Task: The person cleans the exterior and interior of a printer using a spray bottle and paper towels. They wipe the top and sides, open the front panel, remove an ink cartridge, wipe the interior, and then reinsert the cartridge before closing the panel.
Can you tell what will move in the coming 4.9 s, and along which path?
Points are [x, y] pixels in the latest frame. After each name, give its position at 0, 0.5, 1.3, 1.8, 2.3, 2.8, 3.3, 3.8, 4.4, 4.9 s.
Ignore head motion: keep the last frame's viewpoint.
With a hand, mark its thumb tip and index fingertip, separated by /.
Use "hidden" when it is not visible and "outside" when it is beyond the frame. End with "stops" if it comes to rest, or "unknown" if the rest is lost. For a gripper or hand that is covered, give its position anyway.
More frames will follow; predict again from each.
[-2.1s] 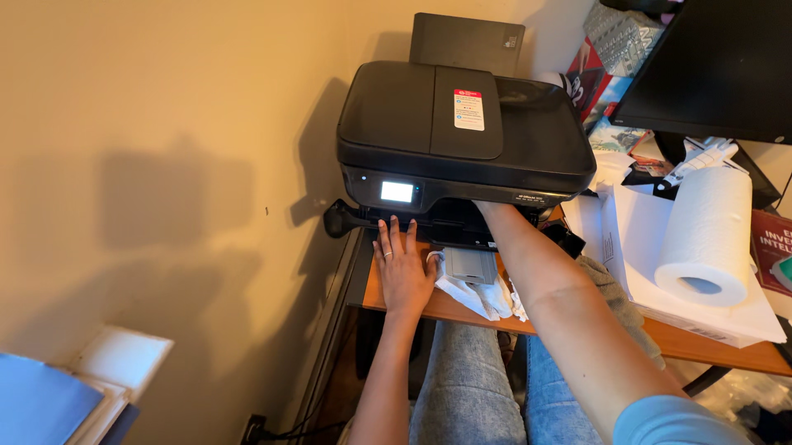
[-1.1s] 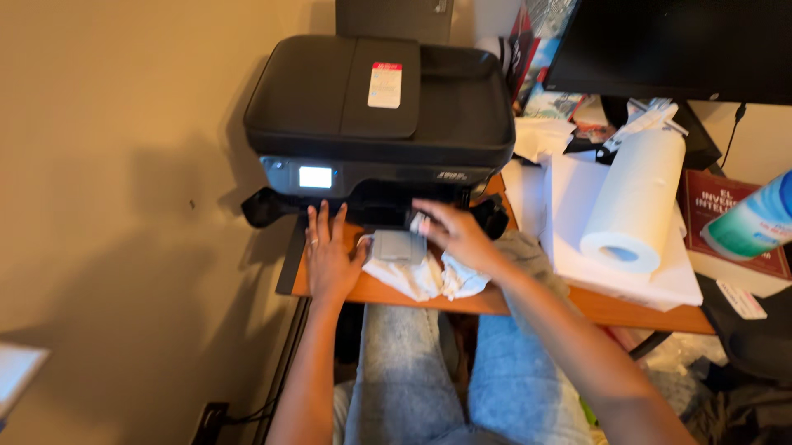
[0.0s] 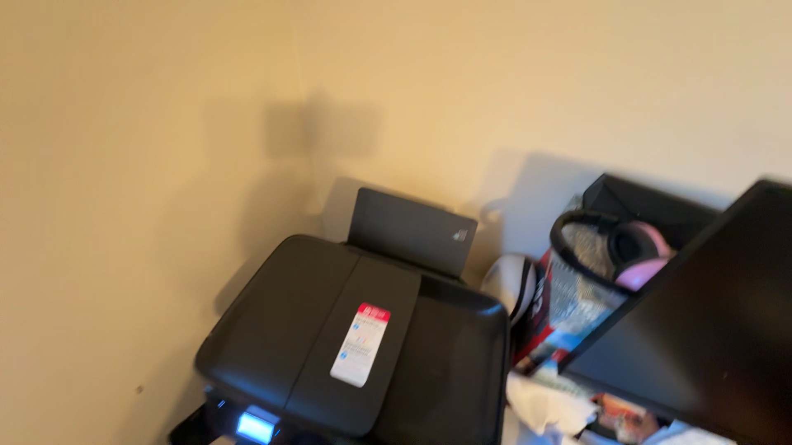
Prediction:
black printer: [359, 346] [359, 346] [359, 346] [327, 330] [334, 317] [344, 309] [348, 298] stops
black ink cartridge: hidden [368, 340] [382, 341] [445, 400] [455, 371] [479, 336] [392, 403] [357, 293] hidden hidden
left hand: [310, 422]/[294, 390] [304, 313]/[282, 276] [286, 349]/[280, 324] [265, 374]/[231, 296] [258, 360]/[247, 296] [257, 341]/[254, 259] [255, 331]/[257, 245] stops
right hand: [392, 417]/[392, 388] [369, 361]/[373, 332] [387, 332]/[383, 326] [412, 409]/[436, 388] [430, 395]/[440, 364] [446, 372]/[471, 321] [386, 420]/[389, 377] [365, 290]/[360, 285] [373, 270]/[365, 265] [373, 270]/[364, 266]

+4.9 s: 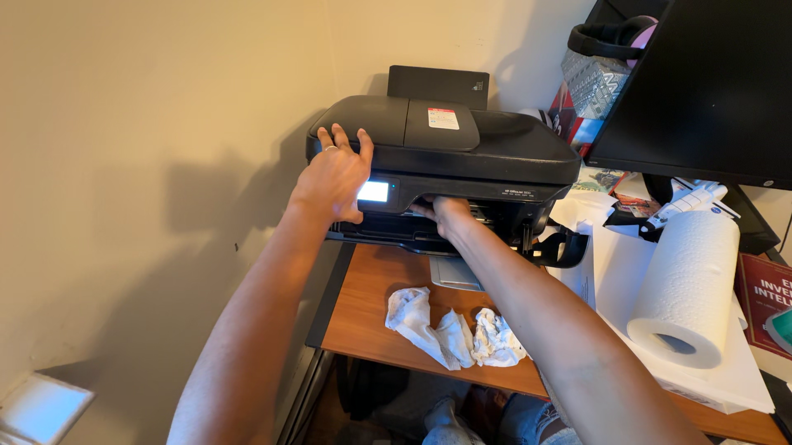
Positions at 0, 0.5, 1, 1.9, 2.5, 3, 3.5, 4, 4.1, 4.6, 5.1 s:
left hand: [349, 221]/[356, 132] [348, 220]/[356, 131] [347, 218]/[355, 132] [349, 221]/[358, 135] [351, 220]/[360, 137] [355, 218]/[362, 140] [354, 223]/[361, 142] [354, 219]/[362, 143] [357, 219]/[364, 143] [363, 225]/[367, 146] [363, 225]/[370, 152]
right hand: [432, 184]/[422, 183] [437, 184]/[430, 186] [438, 182]/[429, 184] [431, 178]/[424, 182] [434, 163]/[422, 168] [427, 158]/[420, 160] [427, 178]/[420, 182] [416, 160]/[410, 161] [416, 159]/[411, 160] [416, 160]/[413, 160] [412, 165]/[411, 163]

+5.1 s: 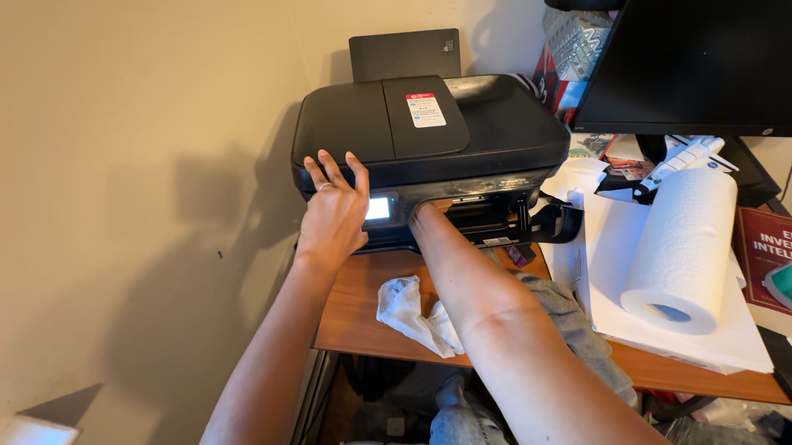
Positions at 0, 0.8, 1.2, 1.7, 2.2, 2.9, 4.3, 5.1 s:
black printer: [428, 158] [427, 157] [427, 162] [427, 162] [427, 162] [427, 162] [431, 140] [431, 140]
black ink cartridge: hidden hidden hidden hidden hidden hidden [434, 182] [464, 202]
left hand: [349, 231]/[346, 155] [352, 241]/[347, 169] [434, 235]/[423, 185] [415, 259]/[430, 220] [432, 283]/[439, 266] [370, 258]/[384, 181] [358, 219]/[368, 92] [356, 221]/[369, 99]
right hand: [395, 153]/[395, 149] [409, 209]/[411, 191] [409, 206]/[406, 203] [448, 267]/[448, 243] [527, 293]/[527, 282] [496, 225]/[496, 168] [423, 183]/[440, 186] [423, 191]/[412, 178]

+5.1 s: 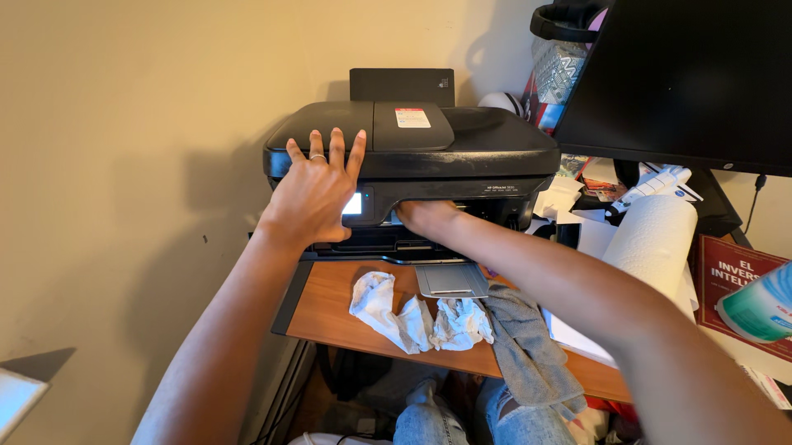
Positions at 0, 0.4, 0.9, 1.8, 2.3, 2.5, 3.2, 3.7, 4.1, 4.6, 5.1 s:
black ink cartridge: [436, 224] [450, 238] [527, 394] [420, 240] [433, 214] hidden hidden hidden hidden hidden [441, 220]
left hand: [339, 233]/[357, 132] [339, 235]/[358, 135] [340, 237]/[359, 139] [337, 238]/[356, 140] [337, 238]/[359, 142] [337, 239]/[358, 142] [337, 240]/[357, 143] stops
right hand: [406, 211]/[397, 200] [480, 258]/[468, 234] [565, 377]/[531, 368] [408, 221]/[404, 222] [428, 217]/[434, 215] [424, 221]/[431, 214] [444, 219]/[442, 212] [441, 222]/[441, 216] [440, 222]/[441, 216] [444, 232]/[453, 223] [441, 220]/[445, 227]

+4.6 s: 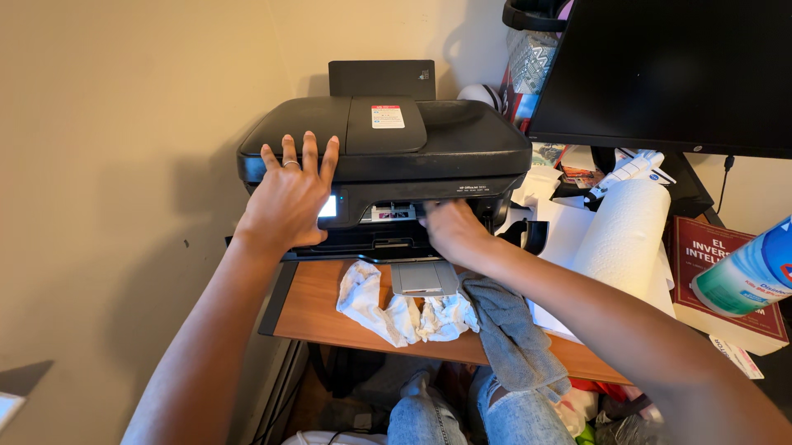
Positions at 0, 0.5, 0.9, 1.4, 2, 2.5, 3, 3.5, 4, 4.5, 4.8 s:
left hand: [316, 235]/[329, 140] [314, 238]/[328, 142] [314, 243]/[327, 145] [315, 243]/[330, 148] [316, 242]/[332, 148] [321, 243]/[334, 148] [326, 244]/[337, 152] [331, 250]/[340, 160] stops
right hand: [426, 223]/[435, 213] [422, 210]/[428, 218] [413, 196]/[405, 192] [417, 188]/[409, 189] [418, 188]/[408, 191] [399, 164]/[390, 165] [393, 161]/[385, 160] [391, 165]/[386, 163] [388, 163]/[383, 160] [388, 165]/[383, 162] [411, 185]/[409, 180]

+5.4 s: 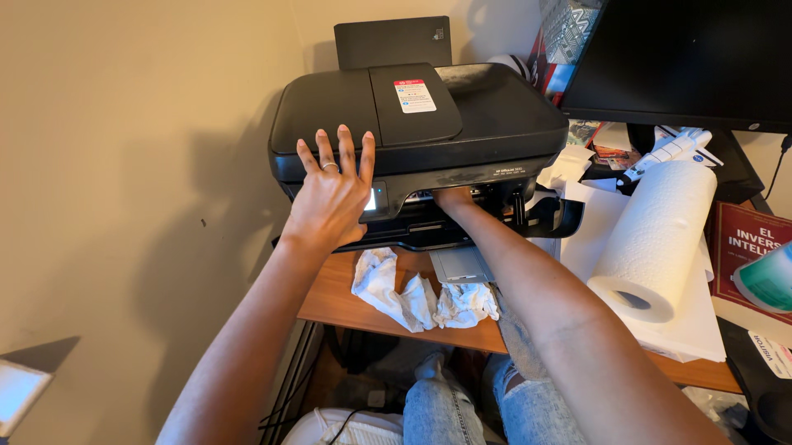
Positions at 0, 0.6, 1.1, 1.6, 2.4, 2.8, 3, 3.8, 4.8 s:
right hand: [430, 170]/[431, 159] [437, 169]/[437, 164] [431, 165]/[435, 161] [429, 169]/[435, 163] [428, 182]/[422, 171] [433, 178]/[430, 163] [431, 186]/[426, 175] [430, 178]/[430, 169] [420, 181]/[421, 176]

